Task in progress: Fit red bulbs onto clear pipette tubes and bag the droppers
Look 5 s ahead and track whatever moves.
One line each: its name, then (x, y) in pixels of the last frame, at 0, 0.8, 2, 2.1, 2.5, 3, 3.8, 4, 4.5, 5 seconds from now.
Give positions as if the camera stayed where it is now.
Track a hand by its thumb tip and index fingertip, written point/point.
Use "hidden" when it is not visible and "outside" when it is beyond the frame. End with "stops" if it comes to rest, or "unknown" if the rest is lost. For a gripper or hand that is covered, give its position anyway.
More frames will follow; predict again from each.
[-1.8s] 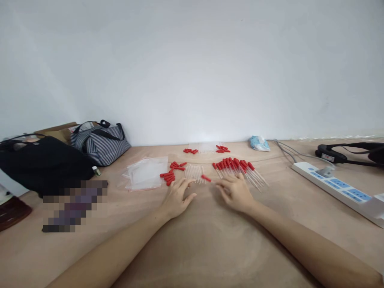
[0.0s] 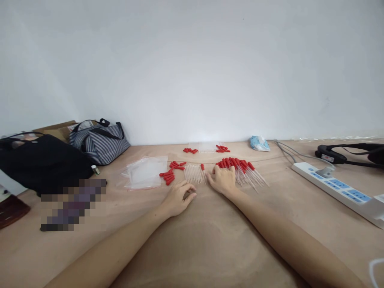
clear dropper with red bulb: (205, 173) (215, 168) stops
red rubber bulb: hidden (161, 174) (196, 190) (195, 188) (197, 190) (196, 196) (198, 196) (201, 182) (246, 165) hidden
clear pipette tube: hidden (209, 169) (212, 185) (212, 186) (209, 190) (208, 196) (207, 197) (212, 187) hidden hidden
left hand: (194, 194)/(196, 194) (166, 172)/(167, 174) (197, 191)/(200, 193) (196, 190)/(199, 192) (197, 191)/(199, 192) (199, 197)/(200, 199) (201, 198)/(201, 200) (196, 192)/(198, 181) (194, 193)/(196, 185) (183, 181)/(182, 181)
right hand: (208, 173)/(214, 173) (209, 171)/(214, 170) (220, 189)/(213, 188) (219, 189)/(213, 190) (216, 193)/(210, 194) (213, 196)/(210, 198) (209, 199)/(208, 201) (215, 188)/(215, 190) (246, 167)/(247, 168) (217, 175)/(217, 176)

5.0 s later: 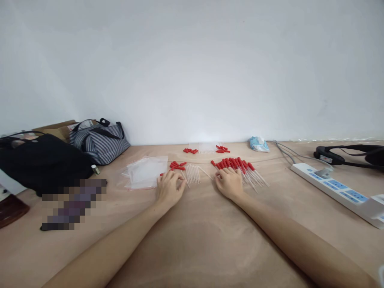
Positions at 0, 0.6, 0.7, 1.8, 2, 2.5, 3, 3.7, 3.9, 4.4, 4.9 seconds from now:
red rubber bulb: hidden (170, 177) (170, 178) (197, 195) (195, 197) (195, 200) (198, 188) (221, 164) hidden hidden hidden
clear pipette tube: (205, 173) (207, 174) (209, 173) (208, 195) (209, 195) (209, 199) (210, 193) hidden hidden hidden hidden
left hand: (184, 181)/(182, 181) (175, 176)/(173, 178) (176, 176)/(175, 178) (199, 196)/(201, 199) (199, 197)/(200, 200) (200, 201)/(201, 203) (195, 192)/(196, 186) (190, 191)/(187, 194) (188, 188)/(185, 191) (173, 179)/(171, 178) (177, 177)/(177, 179)
right hand: (217, 175)/(217, 177) (208, 170)/(210, 171) (209, 171)/(210, 173) (213, 195)/(206, 194) (213, 195)/(207, 196) (211, 198)/(207, 201) (212, 195)/(211, 196) (222, 167)/(224, 168) (212, 171)/(213, 173) (196, 171)/(201, 176) (201, 171)/(202, 174)

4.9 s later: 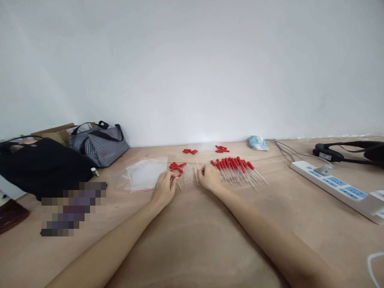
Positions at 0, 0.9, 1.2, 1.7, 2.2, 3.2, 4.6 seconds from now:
red rubber bulb: (175, 176) (196, 193) (198, 199) (198, 202) (200, 184) (212, 165) (212, 165)
clear pipette tube: (197, 166) (209, 193) (209, 198) (209, 200) (210, 188) (217, 175) (217, 175)
red rubber bulb: hidden hidden hidden hidden hidden (168, 175) (198, 193)
clear pipette tube: hidden hidden hidden hidden hidden (185, 181) (210, 192)
left hand: (177, 178)/(177, 180) (200, 194)/(202, 196) (202, 199)/(203, 203) (203, 202)/(204, 205) (193, 189)/(193, 181) (169, 177)/(170, 176) (200, 194)/(203, 194)
right hand: (201, 171)/(202, 175) (216, 196)/(209, 194) (215, 199)/(210, 201) (212, 201)/(208, 204) (217, 192)/(212, 191) (188, 183)/(190, 184) (218, 194)/(213, 194)

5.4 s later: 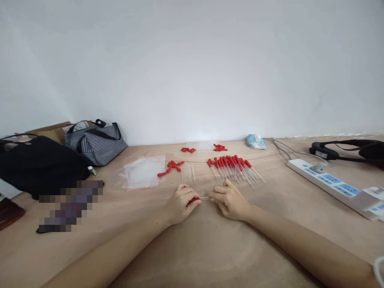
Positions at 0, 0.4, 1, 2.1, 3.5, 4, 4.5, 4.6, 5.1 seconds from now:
red rubber bulb: (194, 200) (195, 201) (211, 165) hidden hidden hidden hidden hidden hidden
clear pipette tube: (206, 198) (205, 199) (216, 175) hidden hidden hidden hidden hidden hidden
red rubber bulb: (161, 174) (161, 174) (161, 174) (159, 175) (192, 191) (191, 195) (192, 199) (192, 199) (197, 187)
clear pipette tube: hidden hidden hidden (192, 174) (205, 189) (205, 194) (204, 197) (204, 197) (208, 191)
left hand: (200, 200)/(199, 203) (201, 201)/(200, 205) (187, 189)/(186, 181) (162, 174)/(162, 173) (195, 193)/(195, 193) (198, 195)/(198, 198) (199, 199)/(198, 203) (200, 200)/(199, 204) (193, 192)/(194, 183)
right hand: (213, 198)/(210, 202) (209, 199)/(207, 204) (219, 178)/(216, 176) (192, 172)/(196, 175) (213, 192)/(205, 190) (211, 194)/(204, 194) (208, 197)/(205, 200) (207, 198)/(204, 201) (212, 191)/(210, 192)

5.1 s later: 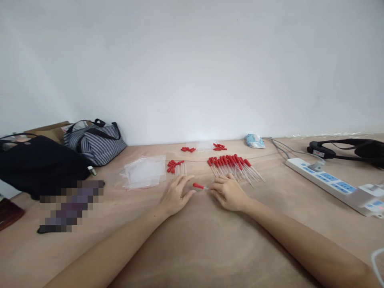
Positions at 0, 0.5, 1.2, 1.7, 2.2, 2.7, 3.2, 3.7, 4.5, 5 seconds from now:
red rubber bulb: (198, 186) (219, 162) hidden hidden hidden hidden hidden hidden hidden hidden
clear pipette tube: (208, 190) (222, 169) hidden hidden hidden hidden hidden hidden hidden hidden
red rubber bulb: hidden hidden hidden (167, 169) (187, 183) (194, 192) (195, 188) (195, 196) (195, 199) (208, 168)
clear pipette tube: hidden hidden hidden (185, 170) (199, 182) (208, 189) (205, 189) (205, 195) (204, 198) (217, 175)
left hand: (193, 190)/(195, 182) (191, 192)/(189, 195) (190, 189)/(187, 193) (169, 171)/(167, 171) (182, 185)/(183, 184) (196, 195)/(196, 194) (195, 190)/(200, 188) (199, 197)/(199, 200) (200, 198)/(199, 202) (192, 192)/(191, 184)
right hand: (213, 190)/(211, 191) (223, 166)/(224, 166) (207, 170)/(209, 173) (186, 172)/(189, 175) (205, 186)/(206, 188) (210, 190)/(215, 192) (209, 190)/(211, 192) (207, 195)/(210, 197) (204, 196)/(205, 203) (221, 179)/(218, 179)

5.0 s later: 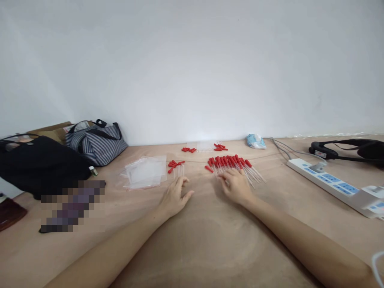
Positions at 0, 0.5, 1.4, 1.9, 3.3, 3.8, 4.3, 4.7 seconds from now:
red rubber bulb: (209, 169) (228, 161) hidden hidden hidden hidden hidden hidden
red rubber bulb: hidden hidden hidden hidden (192, 188) (194, 190) (193, 195) (193, 199)
clear pipette tube: hidden hidden hidden hidden (206, 188) (205, 190) (204, 194) (204, 197)
small bunch of red bulbs: (175, 165) (175, 165) (182, 165) (187, 170) (183, 174) stops
left hand: (192, 192)/(191, 185) (192, 193)/(191, 195) (186, 164)/(185, 164) (190, 169)/(190, 168) (194, 191)/(188, 190) (195, 192)/(197, 189) (197, 195)/(199, 198) (197, 198)/(199, 201)
right hand: (221, 179)/(219, 179) (232, 166)/(232, 167) (210, 178)/(211, 181) (206, 179)/(207, 181) (213, 190)/(209, 190) (210, 192)/(204, 191) (210, 195)/(205, 196) (207, 197)/(204, 200)

